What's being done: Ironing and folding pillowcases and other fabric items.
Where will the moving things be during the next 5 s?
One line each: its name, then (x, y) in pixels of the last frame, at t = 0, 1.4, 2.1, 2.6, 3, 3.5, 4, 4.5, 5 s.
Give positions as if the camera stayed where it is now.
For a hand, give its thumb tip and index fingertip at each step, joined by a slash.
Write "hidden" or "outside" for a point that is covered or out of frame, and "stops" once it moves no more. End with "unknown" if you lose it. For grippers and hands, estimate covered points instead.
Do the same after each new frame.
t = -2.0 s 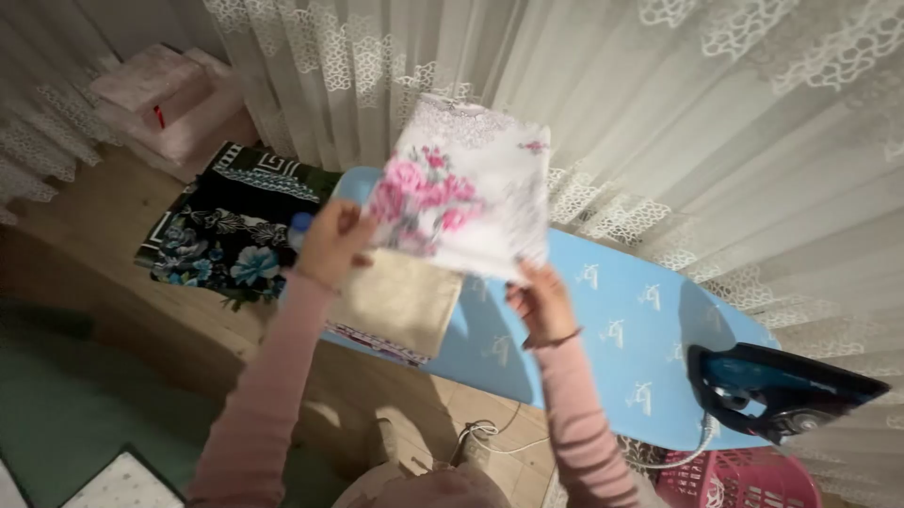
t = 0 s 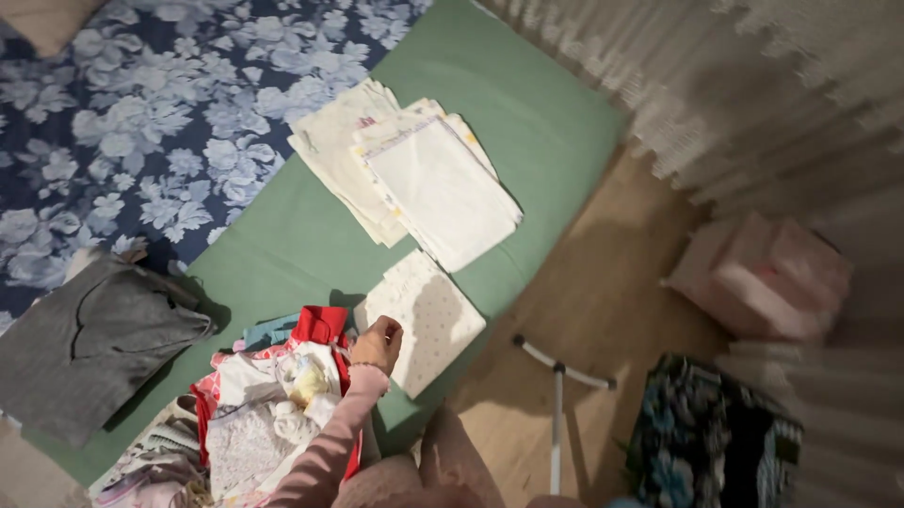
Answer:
plain white folded cloth: (445, 193) (403, 206) (427, 172) (368, 294) (395, 214) (398, 215) (398, 215) (398, 215) hidden
purple and white patterned pillowcase: hidden hidden (377, 251) (233, 407) (255, 434) (385, 347) (503, 485) outside outside
left hand: (400, 331)/(395, 328) (397, 271)/(396, 269) (356, 278)/(348, 268) (198, 400)/(195, 378) (201, 428)/(205, 378) (382, 321)/(385, 292) (525, 415)/(538, 407) outside outside

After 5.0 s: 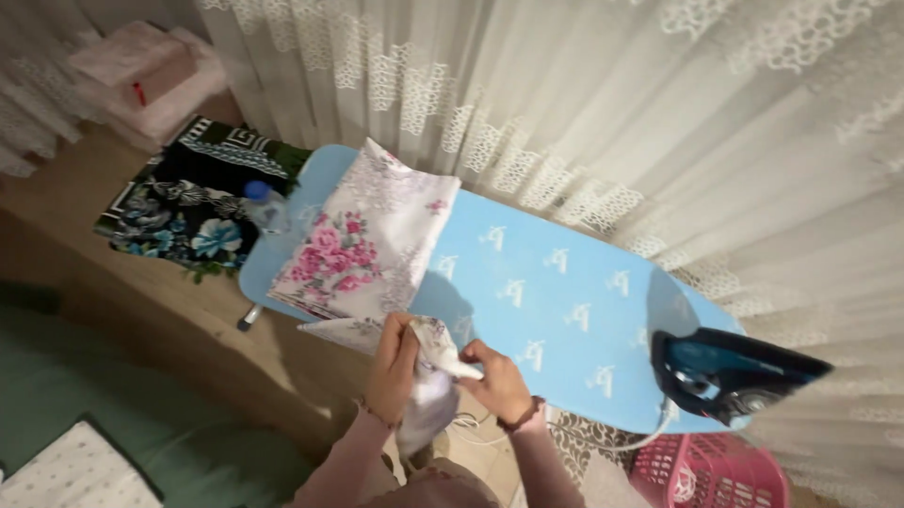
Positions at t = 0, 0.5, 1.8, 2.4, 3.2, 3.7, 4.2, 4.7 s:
purple and white patterned pillowcase: (421, 367) (541, 330) (534, 310) (554, 337) (585, 256) (550, 307) (551, 289) (570, 278)
left hand: (413, 330)/(421, 332) (464, 309)/(457, 296) (492, 388)/(494, 379) (485, 264)/(488, 254) (565, 143)/(585, 110) (472, 315)/(451, 309) (479, 263)/(475, 262) (467, 255)/(458, 257)
right hand: (469, 366)/(472, 351) (649, 250)/(646, 236) (662, 350)/(657, 355) (709, 301)/(712, 312) (687, 191)/(717, 161) (615, 373)/(641, 368) (664, 342)/(676, 344) (678, 345)/(694, 355)

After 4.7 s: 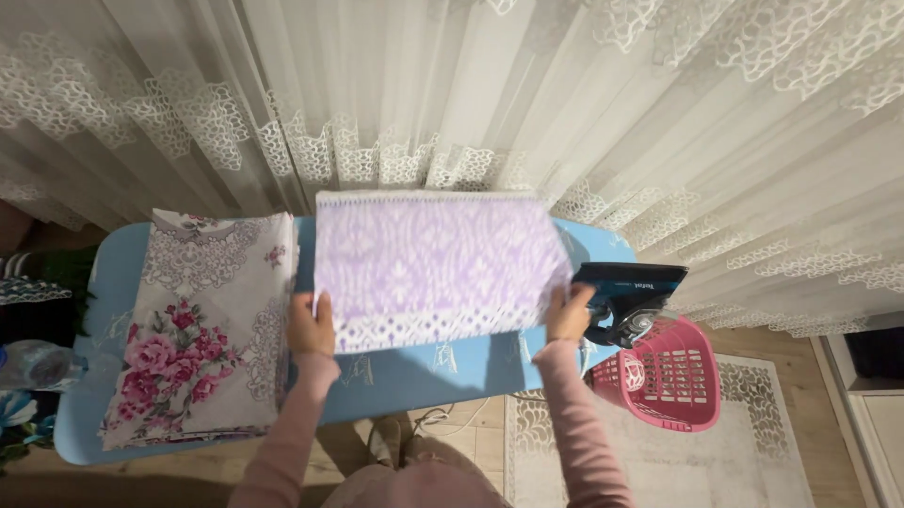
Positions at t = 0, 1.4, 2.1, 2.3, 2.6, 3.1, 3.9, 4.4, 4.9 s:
purple and white patterned pillowcase: (438, 268) (416, 289) stops
teal and black steam iron: (629, 299) (462, 344) (381, 346) (377, 357) (348, 265) (340, 364) (335, 380) (444, 367) (556, 365)
left hand: (323, 292)/(316, 297) (314, 333)/(307, 340) (304, 326)/(303, 332) (307, 330)/(304, 337) (306, 333)/(301, 342) (300, 343)/(295, 348) (286, 371)/(292, 364) (330, 352)/(308, 353) (322, 350)/(311, 359)
right hand: (557, 284)/(573, 287) (478, 295)/(476, 325) (384, 301)/(399, 338) (383, 314)/(400, 352) (350, 213)/(364, 254) (338, 318)/(357, 347) (324, 354)/(347, 371) (454, 328)/(460, 367) (583, 327)/(569, 351)

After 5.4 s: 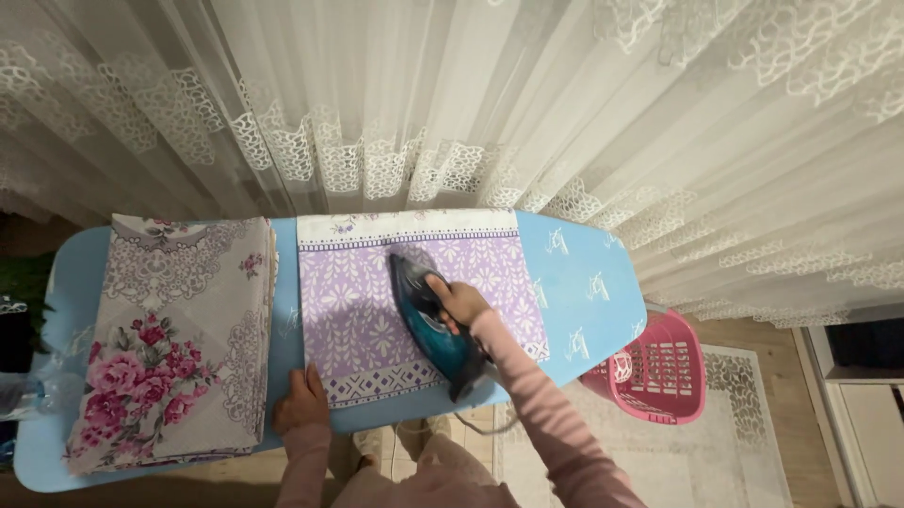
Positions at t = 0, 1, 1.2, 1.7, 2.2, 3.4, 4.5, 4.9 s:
purple and white patterned pillowcase: (410, 303) (410, 303) (410, 303) (410, 303) (410, 303) (432, 320) (400, 296) (400, 296)
teal and black steam iron: (435, 320) (513, 316) (510, 274) (535, 320) (583, 315) (590, 314) (333, 266) (352, 380)
left hand: (313, 369)/(306, 384) (311, 365)/(307, 382) (311, 365)/(308, 383) (314, 365)/(309, 380) (306, 371)/(302, 386) (334, 397)/(319, 392) (297, 338)/(292, 343) (283, 354)/(280, 350)
right hand: (432, 279)/(446, 315) (528, 269)/(524, 310) (524, 223)/(521, 262) (560, 270)/(549, 307) (598, 272)/(613, 282) (600, 292)/(633, 281) (318, 239)/(355, 235) (343, 367)/(376, 347)

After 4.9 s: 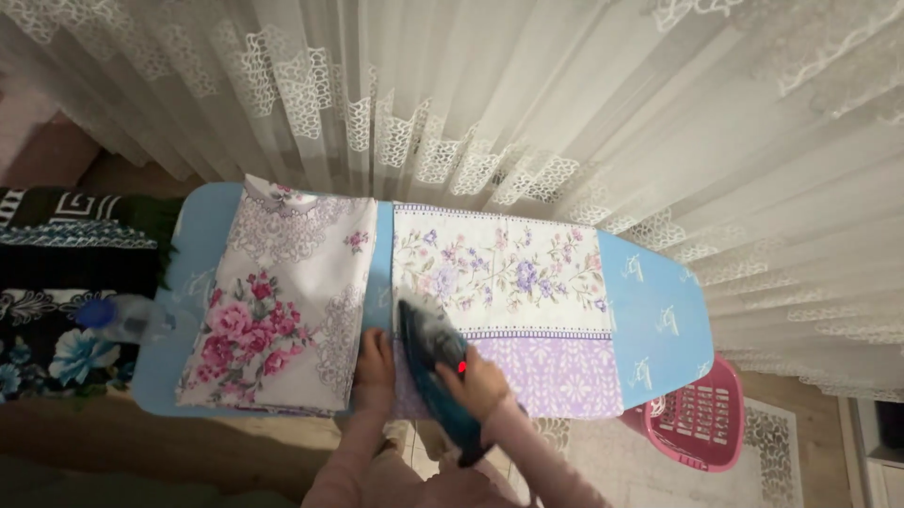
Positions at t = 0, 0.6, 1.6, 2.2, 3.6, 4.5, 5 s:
teal and black steam iron: (444, 374) (427, 280) (489, 328) (517, 265) (569, 383) (611, 367) (625, 296)
left hand: (385, 335)/(381, 331) (385, 328)/(379, 324) (402, 330)/(392, 331) stops
right hand: (439, 360)/(468, 347) (419, 254)/(451, 252) (488, 312)/(513, 309) (516, 239)/(542, 248) (573, 367)/(598, 373) (617, 349)/(638, 361) (630, 274)/(648, 291)

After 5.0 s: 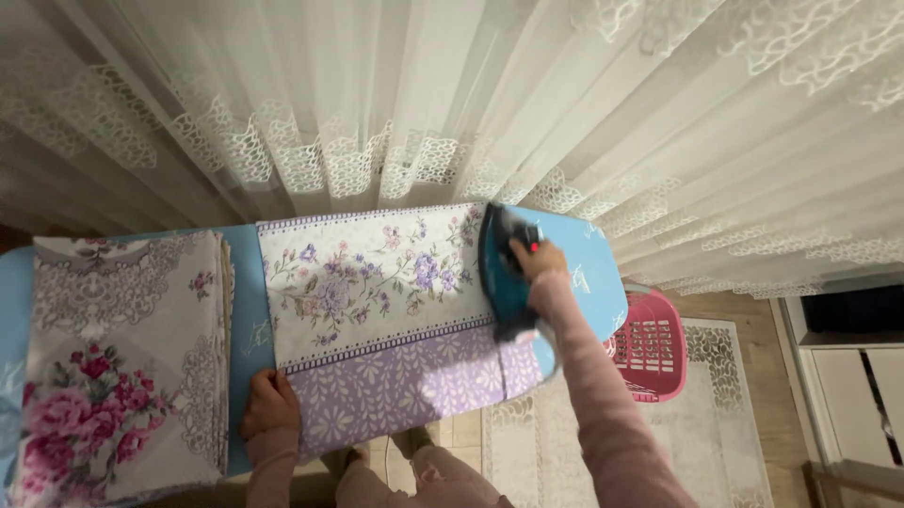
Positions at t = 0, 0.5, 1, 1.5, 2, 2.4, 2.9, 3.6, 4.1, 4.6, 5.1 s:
teal and black steam iron: (510, 268) (470, 364) (462, 248) (550, 286) (560, 303) (560, 303) (560, 303) (516, 347) (347, 362) (314, 353) (266, 313)
left hand: (281, 371)/(271, 375) (279, 371)/(270, 375) (277, 372)/(269, 375) (277, 370)/(266, 374) (278, 388)/(267, 397) (341, 406)/(324, 382) (375, 440)/(360, 409) (307, 385)/(286, 364) (256, 329)/(248, 336) (250, 337)/(248, 343) (230, 366)/(233, 364)
right hand: (510, 244)/(535, 255) (472, 350)/(497, 340) (454, 223)/(485, 225) (551, 259)/(578, 267) (462, 380)/(471, 343) (460, 375)/(469, 343) (479, 389)/(494, 361) (527, 348)/(543, 344) (363, 361)/(382, 338) (335, 359)/(357, 332) (284, 310)/(305, 284)

